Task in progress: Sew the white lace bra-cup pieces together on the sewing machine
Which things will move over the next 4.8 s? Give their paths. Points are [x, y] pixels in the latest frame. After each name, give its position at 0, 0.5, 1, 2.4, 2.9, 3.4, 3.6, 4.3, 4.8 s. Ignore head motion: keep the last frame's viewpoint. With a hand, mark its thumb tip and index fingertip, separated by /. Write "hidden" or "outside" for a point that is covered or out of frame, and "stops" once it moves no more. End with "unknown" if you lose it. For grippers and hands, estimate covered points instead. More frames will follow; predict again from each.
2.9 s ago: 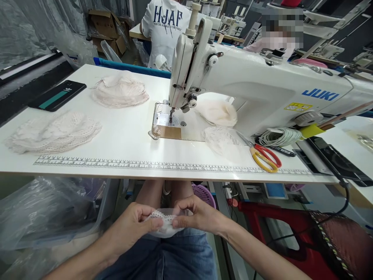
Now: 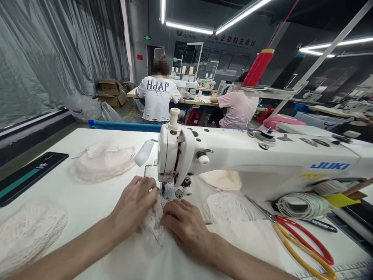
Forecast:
white lace and mesh bra-cup piece: [153, 222] [153, 216] [151, 210] [147, 205] [156, 264] hidden hidden hidden hidden
left hand: [155, 196]/[157, 205] [154, 197]/[163, 199] [158, 185]/[162, 190] [162, 233]/[161, 239] [150, 234]/[143, 241] unknown
right hand: [166, 217]/[164, 225] [167, 211]/[167, 216] [170, 204]/[165, 194] [162, 213]/[167, 203] [165, 243]/[167, 245] unknown

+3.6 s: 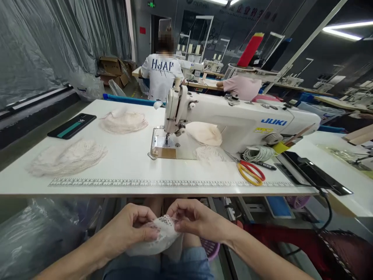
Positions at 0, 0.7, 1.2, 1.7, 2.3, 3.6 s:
white lace and mesh bra-cup piece: [157, 238] [158, 242] [160, 248] [164, 245] [163, 237] [163, 155]
left hand: [162, 235]/[159, 233] [163, 242]/[161, 245] [165, 239]/[156, 246] [164, 231]/[152, 239] [167, 229]/[160, 240] [167, 146]/[166, 148]
right hand: [171, 232]/[168, 222] [160, 247]/[166, 245] [180, 255]/[174, 250] [186, 260]/[182, 259] [165, 241]/[169, 238] [178, 149]/[171, 150]

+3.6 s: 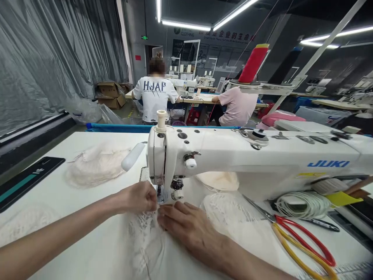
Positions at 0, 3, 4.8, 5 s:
white lace and mesh bra-cup piece: [146, 235] [140, 198] hidden outside

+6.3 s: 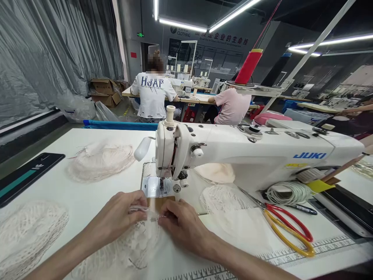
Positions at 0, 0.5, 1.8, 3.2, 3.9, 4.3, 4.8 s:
white lace and mesh bra-cup piece: [124, 249] [127, 243] [125, 212] [127, 211] [127, 207] [130, 196] [124, 202]
left hand: [146, 211]/[143, 214] [153, 205]/[148, 214] [161, 202]/[165, 210] [159, 204]/[166, 200] [155, 202]/[162, 201] [155, 194]/[163, 196] [156, 211]/[161, 213]
right hand: [163, 219]/[165, 220] [170, 218]/[163, 213] [176, 214]/[164, 213] [171, 223]/[170, 213] [167, 228]/[171, 219] [164, 223]/[166, 213] [176, 201]/[161, 192]

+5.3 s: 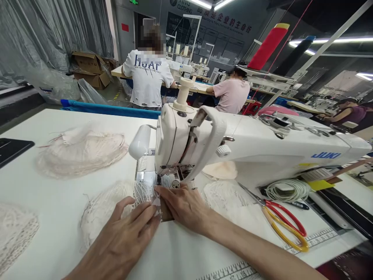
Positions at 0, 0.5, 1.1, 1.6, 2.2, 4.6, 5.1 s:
white lace and mesh bra-cup piece: [115, 210] [117, 206] [127, 183] [130, 179] [131, 179] hidden hidden
left hand: [151, 223]/[162, 219] [150, 214]/[160, 210] [154, 188]/[157, 194] [152, 188]/[159, 192] [158, 200]/[163, 194] unknown
right hand: [169, 199]/[159, 193] [174, 204]/[160, 195] [172, 213]/[162, 201] [170, 206]/[162, 195] [170, 211]/[163, 201] unknown

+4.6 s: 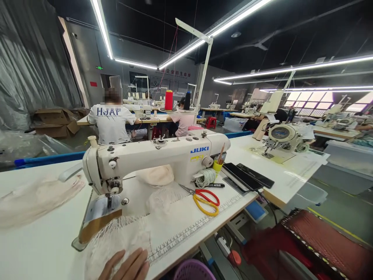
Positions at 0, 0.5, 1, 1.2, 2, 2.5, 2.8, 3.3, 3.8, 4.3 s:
white lace and mesh bra-cup piece: hidden hidden hidden [162, 210] [176, 207] stops
white lace and mesh bra-cup piece: [169, 204] [169, 204] [168, 209] [190, 189] [112, 250] [95, 269] outside outside outside outside

